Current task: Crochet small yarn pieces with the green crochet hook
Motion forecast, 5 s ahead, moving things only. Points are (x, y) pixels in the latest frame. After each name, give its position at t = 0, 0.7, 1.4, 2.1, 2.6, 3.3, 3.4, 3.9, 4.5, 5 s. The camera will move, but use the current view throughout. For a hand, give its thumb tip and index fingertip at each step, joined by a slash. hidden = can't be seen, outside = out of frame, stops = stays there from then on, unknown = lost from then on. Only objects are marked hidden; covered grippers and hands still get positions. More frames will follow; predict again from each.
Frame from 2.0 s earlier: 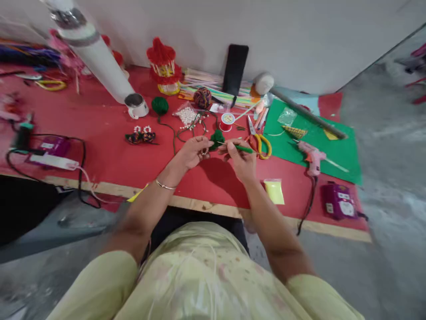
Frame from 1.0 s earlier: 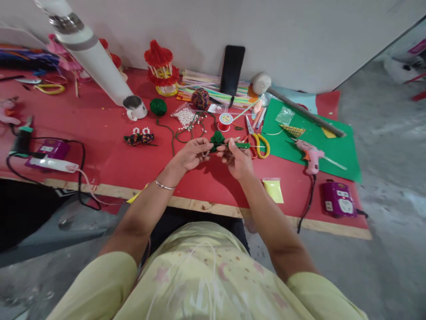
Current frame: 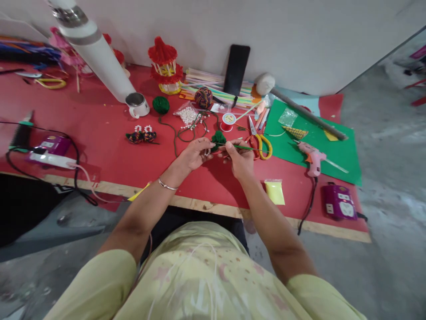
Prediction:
green crochet hook: (240, 148) (242, 147) (220, 159) (220, 161) (220, 163) (220, 162) (220, 162) (215, 164) hidden hidden
green yarn piece with bead loop: (218, 140) (218, 143) (219, 146) (219, 150) (217, 152) stops
left hand: (216, 145)/(207, 145) (217, 145)/(209, 143) (219, 148)/(211, 147) (215, 152)/(213, 150) (215, 150)/(214, 150) (216, 149)/(215, 149) (216, 149)/(216, 149) (215, 149)/(216, 149) (214, 149)/(214, 149) (214, 146)/(211, 149)
right hand: (228, 142)/(229, 145) (226, 145)/(228, 156) (223, 151)/(220, 146) (222, 155)/(221, 156) (220, 152)/(223, 152) (221, 152)/(219, 154) (221, 150)/(220, 153) (219, 153)/(217, 154) (225, 158)/(223, 151) (223, 149)/(222, 154)

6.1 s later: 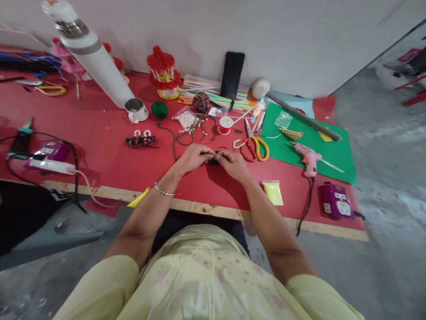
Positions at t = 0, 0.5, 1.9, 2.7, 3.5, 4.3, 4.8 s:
green crochet hook: hidden hidden (231, 151) (235, 148) (236, 158) stops
right hand: (216, 156)/(216, 162) (221, 158)/(220, 160) (228, 151)/(226, 151) (240, 150)/(237, 147) (232, 159)/(231, 156) stops

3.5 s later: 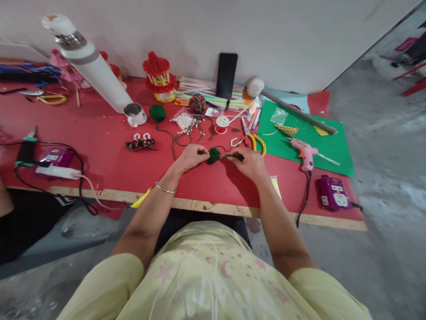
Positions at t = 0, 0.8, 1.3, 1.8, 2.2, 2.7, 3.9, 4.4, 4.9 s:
left hand: (210, 157)/(209, 159) (211, 155)/(209, 157) (213, 153)/(211, 156) (214, 151)/(212, 153) (214, 147)/(212, 150) (214, 145)/(212, 150) (214, 154)/(216, 155) stops
right hand: (230, 157)/(229, 155) (228, 157)/(229, 157) (227, 156)/(227, 155) (226, 157)/(225, 152) (222, 157)/(221, 152) (224, 155)/(220, 149) stops

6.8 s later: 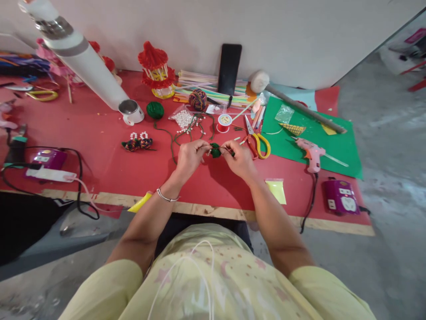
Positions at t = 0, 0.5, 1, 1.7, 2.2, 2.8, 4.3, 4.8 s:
green yarn piece with bead loop: (215, 150) (218, 158) (216, 160) (217, 168) (217, 167) (217, 166) (213, 156) (214, 156)
left hand: (208, 146)/(210, 150) (222, 157)/(212, 162) (219, 153)/(214, 157) (218, 163)/(213, 164) (217, 156)/(209, 165) (218, 161)/(213, 164) (216, 150)/(214, 153) (215, 151)/(215, 154)
right hand: (222, 149)/(221, 150) (221, 151)/(219, 152) (219, 152)/(219, 153) (232, 152)/(227, 139) (217, 160)/(219, 162) (217, 153)/(214, 156) (217, 153)/(215, 151) (220, 154)/(219, 157)

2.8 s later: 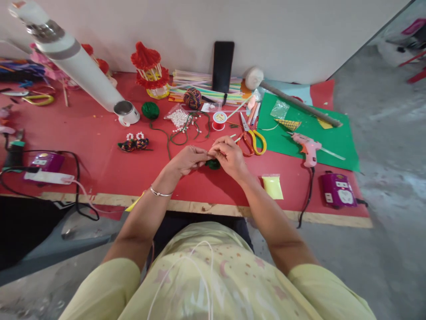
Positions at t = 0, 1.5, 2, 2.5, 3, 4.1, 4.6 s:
green yarn piece with bead loop: (212, 164) (209, 154) (209, 154) (212, 154) (207, 152) (207, 160) (208, 160)
left hand: (213, 158)/(208, 162) (210, 147)/(209, 151) (210, 149)/(210, 151) (209, 149)/(207, 153) (209, 147)/(205, 152) (214, 154)/(211, 155) (210, 157)/(207, 157)
right hand: (211, 151)/(209, 153) (212, 151)/(210, 148) (215, 151)/(214, 154) (221, 150)/(220, 152) (209, 155)/(208, 157) (212, 150)/(212, 153) (211, 152)/(212, 155)

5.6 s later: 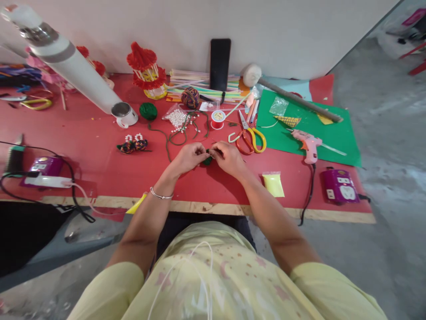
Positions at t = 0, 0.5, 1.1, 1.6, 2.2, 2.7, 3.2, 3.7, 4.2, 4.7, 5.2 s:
green yarn piece with bead loop: (208, 159) (209, 155) (210, 153) (211, 152) (214, 153) (213, 152) (212, 151) (212, 153) stops
left hand: (210, 155)/(204, 156) (207, 154)/(203, 156) (205, 150)/(205, 149) (211, 157)/(215, 149) (221, 161)/(221, 152) (220, 159)/(221, 152) (219, 157)/(220, 152) (222, 159)/(222, 152) (220, 159)/(223, 150) (218, 155)/(221, 149) (219, 162)/(223, 147)
right hand: (210, 151)/(212, 154) (215, 147)/(215, 150) (221, 146)/(215, 139) (220, 151)/(218, 149) (221, 143)/(216, 138) (222, 146)/(216, 131) (220, 144)/(217, 132) (217, 145)/(214, 136) (217, 143)/(216, 130) (217, 140)/(215, 142) (217, 143)/(214, 142)

